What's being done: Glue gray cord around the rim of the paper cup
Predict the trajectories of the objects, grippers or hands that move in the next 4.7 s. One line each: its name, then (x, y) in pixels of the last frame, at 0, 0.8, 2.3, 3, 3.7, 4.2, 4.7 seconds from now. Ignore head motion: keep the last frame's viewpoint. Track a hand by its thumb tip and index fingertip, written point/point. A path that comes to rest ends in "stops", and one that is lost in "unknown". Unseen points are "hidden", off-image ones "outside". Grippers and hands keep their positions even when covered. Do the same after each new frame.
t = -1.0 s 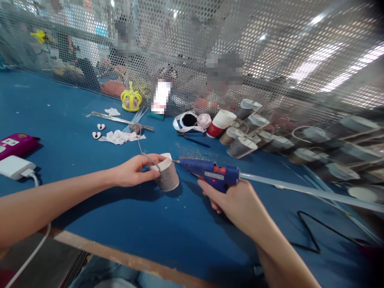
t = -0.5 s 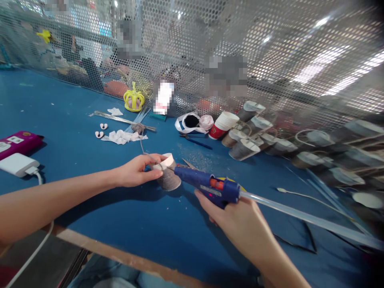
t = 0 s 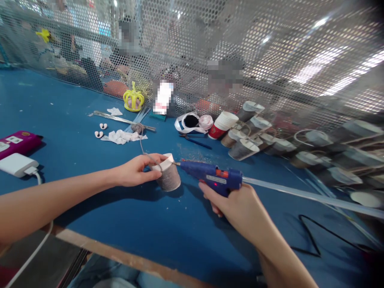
cord-wrapped paper cup: (169, 174) (169, 174) (173, 181) (172, 185) (174, 188) (173, 184) (171, 185)
blue hot glue gun: (215, 176) (216, 156) (206, 158) stops
gray cord: (142, 144) (142, 145) (171, 145) (171, 149) (163, 154) (160, 153) (157, 151)
left hand: (164, 173)/(161, 177) (162, 174)/(160, 176) (167, 177)/(161, 180) (168, 179)/(161, 182) (169, 181)/(160, 184) (169, 186)/(170, 179) (167, 183)/(165, 185)
right hand: (199, 183)/(211, 198) (208, 159)/(212, 166) (189, 156)/(191, 160) (192, 165)/(194, 169) (186, 165)/(186, 173) (180, 168)/(181, 174) (179, 170)/(180, 177)

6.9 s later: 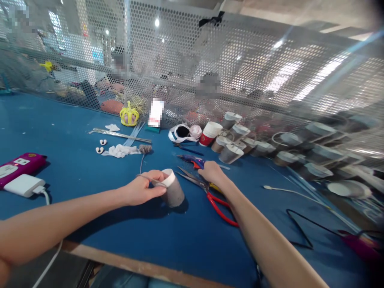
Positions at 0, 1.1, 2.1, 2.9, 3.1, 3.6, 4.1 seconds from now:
blue hot glue gun: (196, 162) (204, 191) (206, 193) (211, 188) (211, 188) (210, 189) (209, 183)
left hand: (165, 190)/(164, 191) (163, 181)/(162, 183) (163, 182)/(160, 186) (165, 183)/(157, 186) stops
right hand: (198, 154)/(197, 151) (203, 199)/(191, 199) (202, 198)/(195, 198) (206, 200)/(199, 201) (203, 197)/(200, 203) (202, 195)/(200, 201) (199, 190)/(206, 201)

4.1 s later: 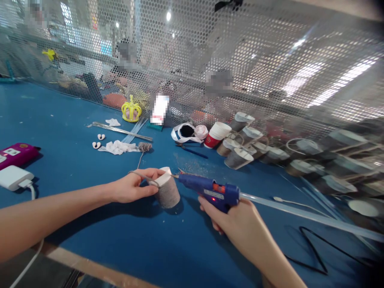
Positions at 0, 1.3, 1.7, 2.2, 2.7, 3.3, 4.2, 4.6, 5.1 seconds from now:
blue hot glue gun: (212, 190) (213, 192) (211, 198) (212, 191) (208, 201) (208, 186) (193, 162) (196, 167) (196, 167)
gray cord: (140, 161) (141, 161) (140, 161) (140, 161) (140, 161) (140, 161) (139, 161) (140, 161) (164, 166)
right hand: (199, 197)/(207, 211) (199, 199)/(208, 214) (197, 204)/(203, 213) (198, 198)/(208, 214) (194, 208)/(203, 219) (198, 193)/(203, 208) (190, 160)/(192, 163) (152, 171)/(153, 174) (186, 169)/(187, 173)

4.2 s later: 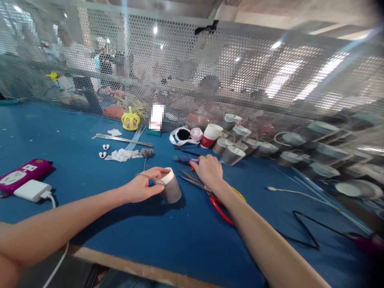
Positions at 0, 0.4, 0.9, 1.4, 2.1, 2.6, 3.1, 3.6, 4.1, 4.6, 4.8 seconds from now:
cord-wrapped paper cup: (171, 186) (169, 191) (173, 191) (173, 191) (174, 194) (175, 192) (168, 194) (173, 194) (170, 196) (172, 197) (173, 198)
gray cord: (145, 166) (145, 166) (167, 168) (166, 167) (159, 167) (157, 167) (155, 167) (158, 169) (156, 170) (158, 169) (158, 165)
left hand: (163, 187)/(158, 187) (162, 186)/(164, 187) (167, 187)/(162, 190) (168, 187)/(171, 186) (170, 189)/(163, 191) (167, 192)/(167, 190) (170, 194)/(167, 195) (168, 193)/(167, 194) (169, 193)/(165, 193) (168, 194)/(164, 195) (170, 197)/(165, 197)
right hand: (189, 161)/(191, 164) (157, 173)/(158, 176) (186, 169)/(188, 172) (189, 172)/(191, 175) (183, 176)/(185, 180) (181, 174)/(183, 181) (173, 184)/(173, 186) (177, 180)/(178, 186) (174, 183)/(174, 187) (173, 180)/(175, 183) (168, 171)/(170, 173)

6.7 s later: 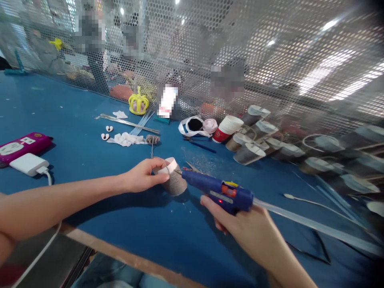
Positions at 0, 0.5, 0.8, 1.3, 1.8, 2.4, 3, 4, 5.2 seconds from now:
blue hot glue gun: (221, 191) (219, 191) (219, 191) (217, 193) (217, 194) (219, 192) (220, 191) (222, 186) (222, 181)
left hand: (169, 176)/(168, 178) (170, 177)/(165, 179) (169, 177)/(164, 179) (169, 176)/(164, 179) (169, 176)/(164, 180) (168, 177)/(161, 180) stops
right hand: (203, 197)/(211, 211) (203, 196)/(204, 207) (203, 196)/(205, 210) (203, 197)/(206, 207) (201, 196)/(205, 208) (218, 210)/(198, 205) (207, 203)/(203, 211) (206, 196)/(210, 210) (205, 187)/(212, 203)

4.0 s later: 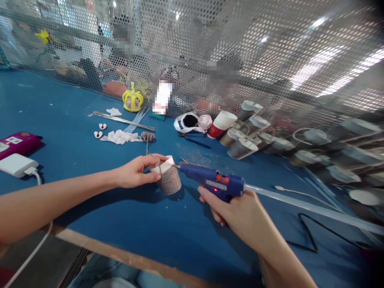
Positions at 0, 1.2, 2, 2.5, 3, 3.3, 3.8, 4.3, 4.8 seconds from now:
blue hot glue gun: (215, 181) (214, 176) (211, 190) (212, 190) (216, 176) (214, 174) (213, 173) (216, 180) (210, 189)
right hand: (200, 191)/(204, 205) (199, 182)/(206, 197) (195, 200)/(201, 210) (196, 199)/(202, 214) (200, 183)/(206, 198) (198, 181)/(206, 196) (198, 180)/(205, 195) (198, 187)/(205, 203) (193, 195)/(201, 210)

